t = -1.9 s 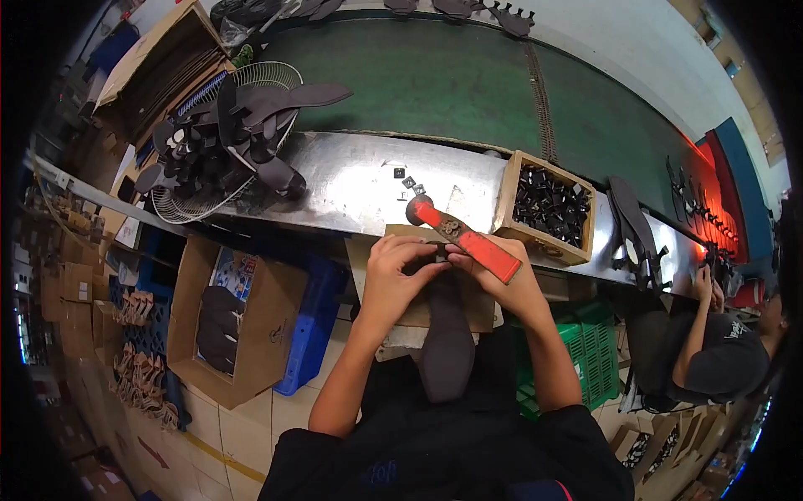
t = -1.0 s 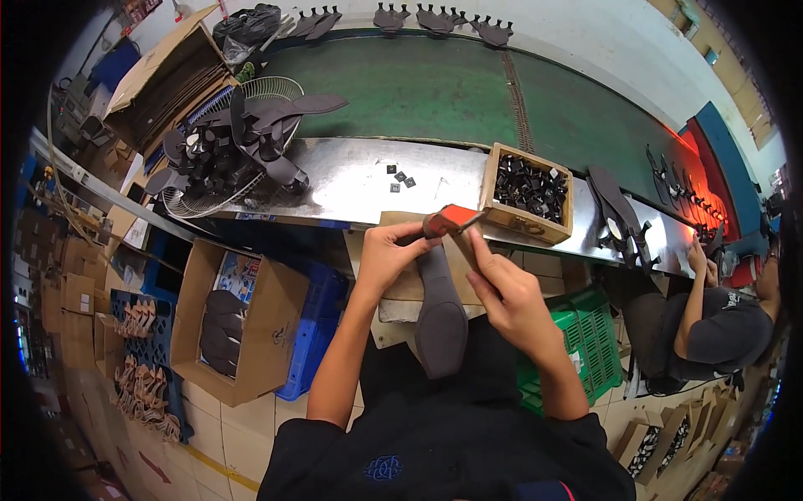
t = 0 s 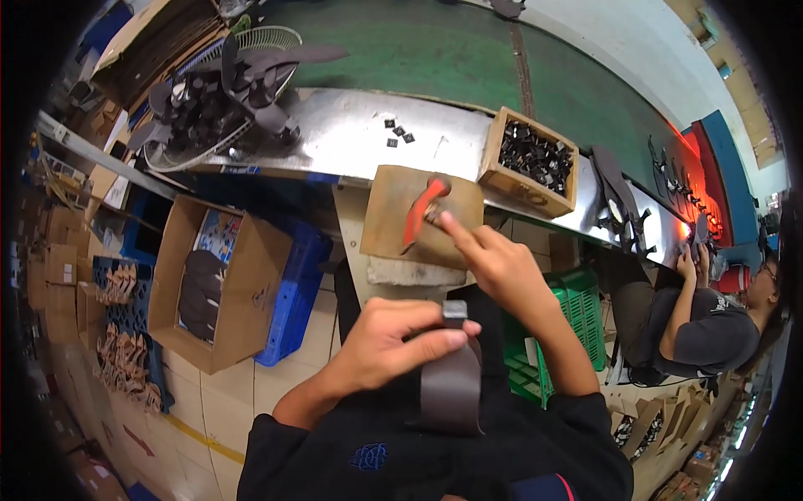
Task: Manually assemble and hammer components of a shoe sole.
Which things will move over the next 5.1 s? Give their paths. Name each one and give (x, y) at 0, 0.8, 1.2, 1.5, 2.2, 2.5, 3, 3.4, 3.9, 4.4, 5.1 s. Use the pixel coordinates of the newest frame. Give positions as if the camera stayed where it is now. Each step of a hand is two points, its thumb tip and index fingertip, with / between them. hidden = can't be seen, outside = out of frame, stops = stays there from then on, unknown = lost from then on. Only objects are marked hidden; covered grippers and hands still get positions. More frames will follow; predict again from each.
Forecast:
red-headed hammer with wooden handle: (433, 215) (430, 257) stops
dark heeled shoe sole: (452, 373) (497, 479) (498, 481) (548, 451) (569, 335) (561, 320) (563, 345) (578, 345) stops
dark heeled shoe sole: hidden hidden hidden hidden hidden hidden hidden hidden hidden (634, 203) (571, 338)
small black heel tip: (454, 309) (518, 439) (521, 450) hidden hidden hidden hidden hidden hidden hidden hidden
left hand: (457, 340)/(466, 325) (508, 459)/(523, 439) (516, 462)/(532, 438) (555, 423)/(569, 396) (563, 323)/(569, 293) (520, 341)/(526, 317) (502, 343)/(506, 325) (302, 264)/(318, 263) (329, 240)/(339, 235) (333, 242)/(332, 234) (551, 351)/(562, 259)
right hand: (475, 255)/(448, 217) (546, 448)/(501, 444) (534, 456)/(505, 443) (558, 411)/(545, 413) (579, 318)/(579, 315) (548, 306)/(567, 305) (568, 330)/(584, 322) (542, 283)/(537, 278) (449, 256)/(454, 251) (638, 221)/(642, 232) (568, 433)/(599, 390)

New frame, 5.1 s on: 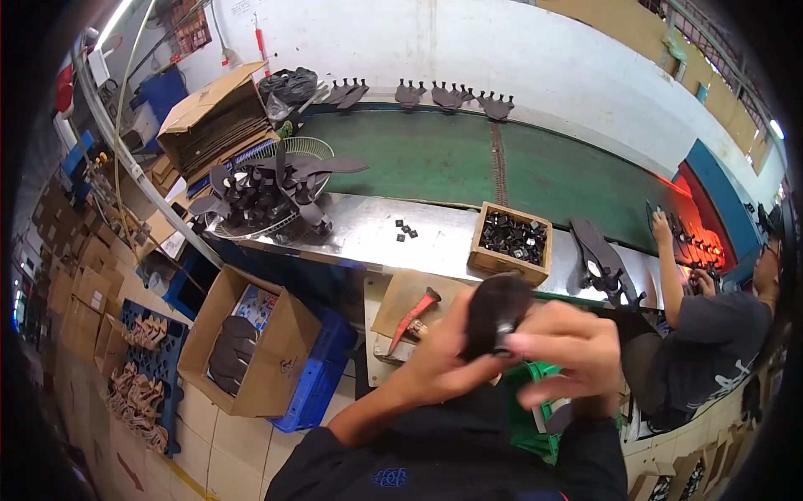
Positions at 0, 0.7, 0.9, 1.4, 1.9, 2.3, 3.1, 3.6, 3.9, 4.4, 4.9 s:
red-headed hammer with wooden handle: (417, 326) (578, 402) (603, 396) (601, 333) (561, 320) (510, 305) (441, 272) (426, 286) (465, 271) (436, 305) (490, 284)
dark heeled shoe sole: (494, 319) (433, 337) (437, 339) (437, 339) (437, 339) (437, 339) (426, 351) (428, 357) (426, 354) (428, 357) (429, 363)
small black heel tip: hidden hidden (514, 242) (547, 306) (490, 356) (452, 344) (422, 289) (424, 293) (425, 295) (427, 303) (428, 311)
left hand: (505, 356)/(499, 283) (440, 270)/(413, 242) (512, 249)/(511, 240) (528, 307)/(547, 300) (466, 371)/(486, 363) (444, 362)/(452, 353) (421, 301)/(418, 287) (426, 305)/(421, 296) (426, 305)/(428, 290) (428, 316)/(387, 256) (424, 324)/(425, 301)
right hand: (512, 403)/(507, 339) (547, 419)/(546, 416) (579, 402)/(564, 407) (575, 343)/(561, 331) (496, 366)/(495, 341) (459, 347)/(455, 336) (431, 292)/(429, 280) (430, 297)/(432, 284) (467, 310)/(463, 274) (457, 344)/(450, 302) (486, 326)/(486, 299)

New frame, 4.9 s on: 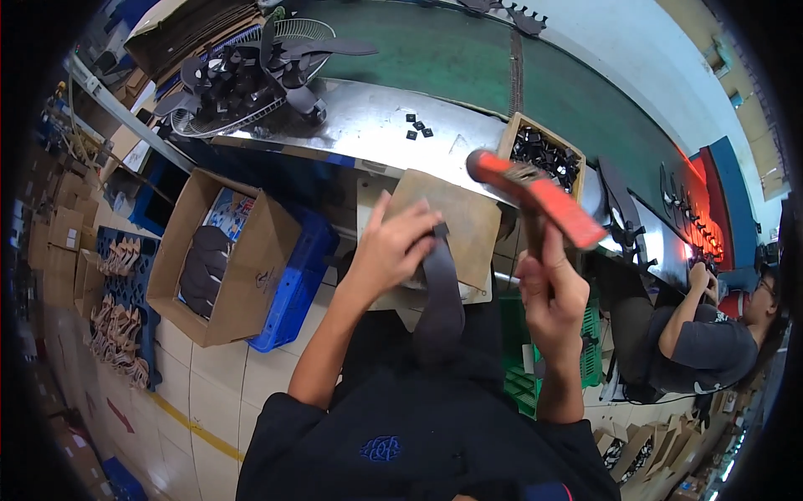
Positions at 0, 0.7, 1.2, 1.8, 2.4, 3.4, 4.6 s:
red-headed hammer with wooden handle: (533, 213) (459, 246) (459, 246) (459, 246) (459, 246) (459, 246) (546, 302)
dark heeled shoe sole: (440, 298) (463, 419) (463, 437) (331, 88) (297, 17) hidden hidden
tan square pad: (445, 225) (445, 225) (445, 225) (445, 225) (445, 225) (424, 224) (448, 227)
grey anvil block: (412, 281) (412, 281) (412, 281) (412, 281) (412, 281) (429, 281) (441, 274)
small black heel tip: (440, 230) (507, 378) (525, 405) hidden hidden hidden hidden
left hand: (433, 246)/(437, 217) (492, 403)/(501, 401) (494, 431)/(498, 431) (245, 48)/(255, 51) (365, 149)/(366, 124) (384, 227)/(384, 210) (398, 208)/(390, 212)
right hand: (520, 263)/(527, 231) (515, 394)/(493, 366) (526, 425)/(513, 389) (541, 282)/(540, 267) (553, 277)/(548, 271) (471, 250)/(463, 250) (511, 334)/(513, 330)

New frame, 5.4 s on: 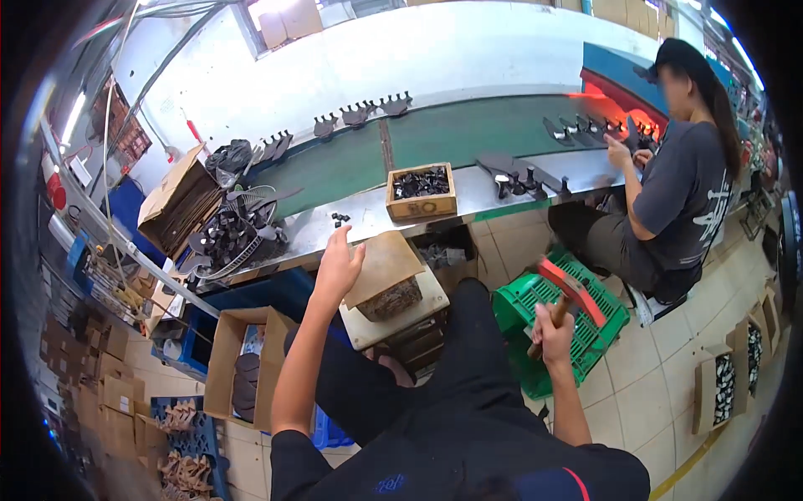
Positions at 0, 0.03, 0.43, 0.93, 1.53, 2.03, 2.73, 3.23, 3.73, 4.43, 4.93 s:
red-headed hammer with wooden handle: (565, 301) (566, 302) (521, 199) (463, 225) (454, 177) (459, 171) (436, 201) (418, 206) (446, 219) (494, 236) (489, 234)
dark heeled shoe sole: hidden hidden hidden hidden hidden hidden hidden hidden hidden (495, 161) (384, 210)
small black heel tip: hidden hidden hidden hidden (412, 213) (436, 226) (415, 258) (407, 262) (430, 269) (463, 260) (473, 249)
left hand: (360, 246)/(346, 229) (362, 242)/(350, 225) (398, 183)/(401, 182) (412, 188)/(412, 185) (403, 209)/(402, 204) (424, 243)/(425, 224) (410, 265)/(405, 260) (400, 271)/(403, 270) (419, 282)/(418, 283) (543, 178)/(535, 174) (369, 156)/(369, 149)
right hand: (530, 301)/(537, 322) (536, 301)/(541, 323) (497, 210)/(503, 240) (448, 253)/(459, 268) (428, 222)/(425, 211) (435, 240)/(432, 224) (416, 263)/(419, 255) (410, 268)/(410, 254) (436, 270)/(439, 263) (474, 257)/(472, 257) (480, 251)/(477, 250)

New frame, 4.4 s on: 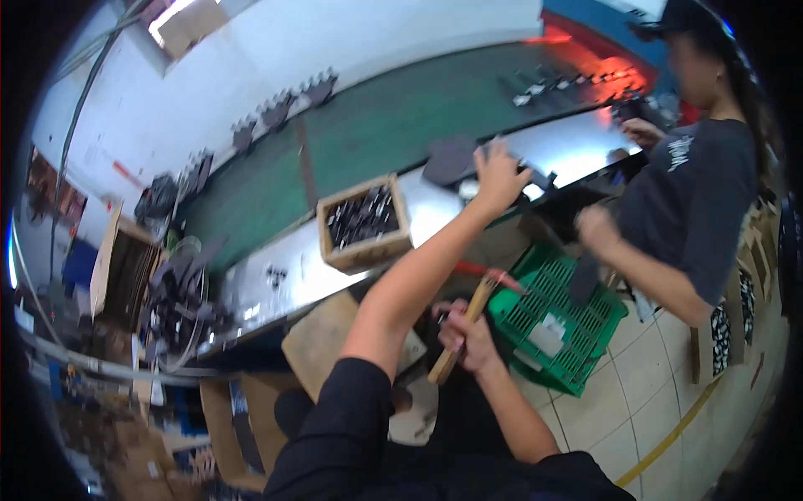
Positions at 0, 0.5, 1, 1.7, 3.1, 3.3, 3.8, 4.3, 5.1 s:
red-headed hammer with wooden handle: (481, 294) (487, 297) (455, 312) (327, 296) (317, 313) (319, 327) (323, 295) (348, 350) (348, 350)
dark heeled shoe sole: (467, 157) (326, 297) (358, 353) (374, 359) (366, 361) (372, 362) (360, 383) (345, 482) outside
small black heel tip: (443, 318) (454, 302) (426, 337) (329, 316) (327, 314) (331, 325) (341, 354) (332, 437) outside
left hand: (534, 175)/(521, 167) (284, 226)/(283, 212) (321, 308)/(317, 300) (338, 320)/(329, 309) (344, 330)/(289, 296) (351, 332)/(291, 297) (343, 361)/(341, 344) (333, 454)/(348, 455) outside
right hand: (456, 314)/(453, 312) (464, 305)/(459, 304) (432, 339)/(431, 333) (338, 311)/(326, 306) (330, 352)/(307, 318) (346, 349)/(325, 330) (339, 333)/(322, 312) (331, 408)/(322, 393) outside

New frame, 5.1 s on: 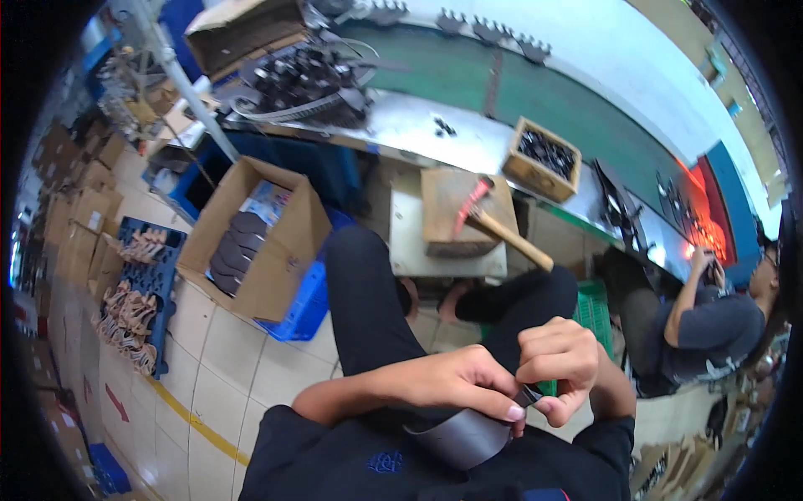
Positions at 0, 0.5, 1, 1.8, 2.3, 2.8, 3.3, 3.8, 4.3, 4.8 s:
dark heeled shoe sole: (474, 432) (494, 344) (495, 314) (240, 51) (291, 62) hidden hidden hidden hidden hidden
bunch of dark heeled soles: (620, 210) (620, 210) (620, 210) (620, 210) (620, 210) (607, 186) (601, 198) (621, 143) outside (260, 61)
left hand: (517, 416)/(516, 428) (504, 310)/(498, 312) (496, 291)/(494, 275) (231, 41)/(229, 45) (276, 54)/(283, 46) (581, 201)/(593, 176) (610, 185)/(595, 187) (618, 126)/(618, 139) outside (242, 41)/(239, 40)
right hand: (535, 403)/(523, 379) (507, 304)/(495, 281) (507, 270)/(498, 249) (567, 234)/(577, 219) (618, 246)/(651, 236) (613, 213)/(640, 199) (626, 192)/(610, 203) (643, 143)/(633, 142) outside (485, 255)/(499, 233)

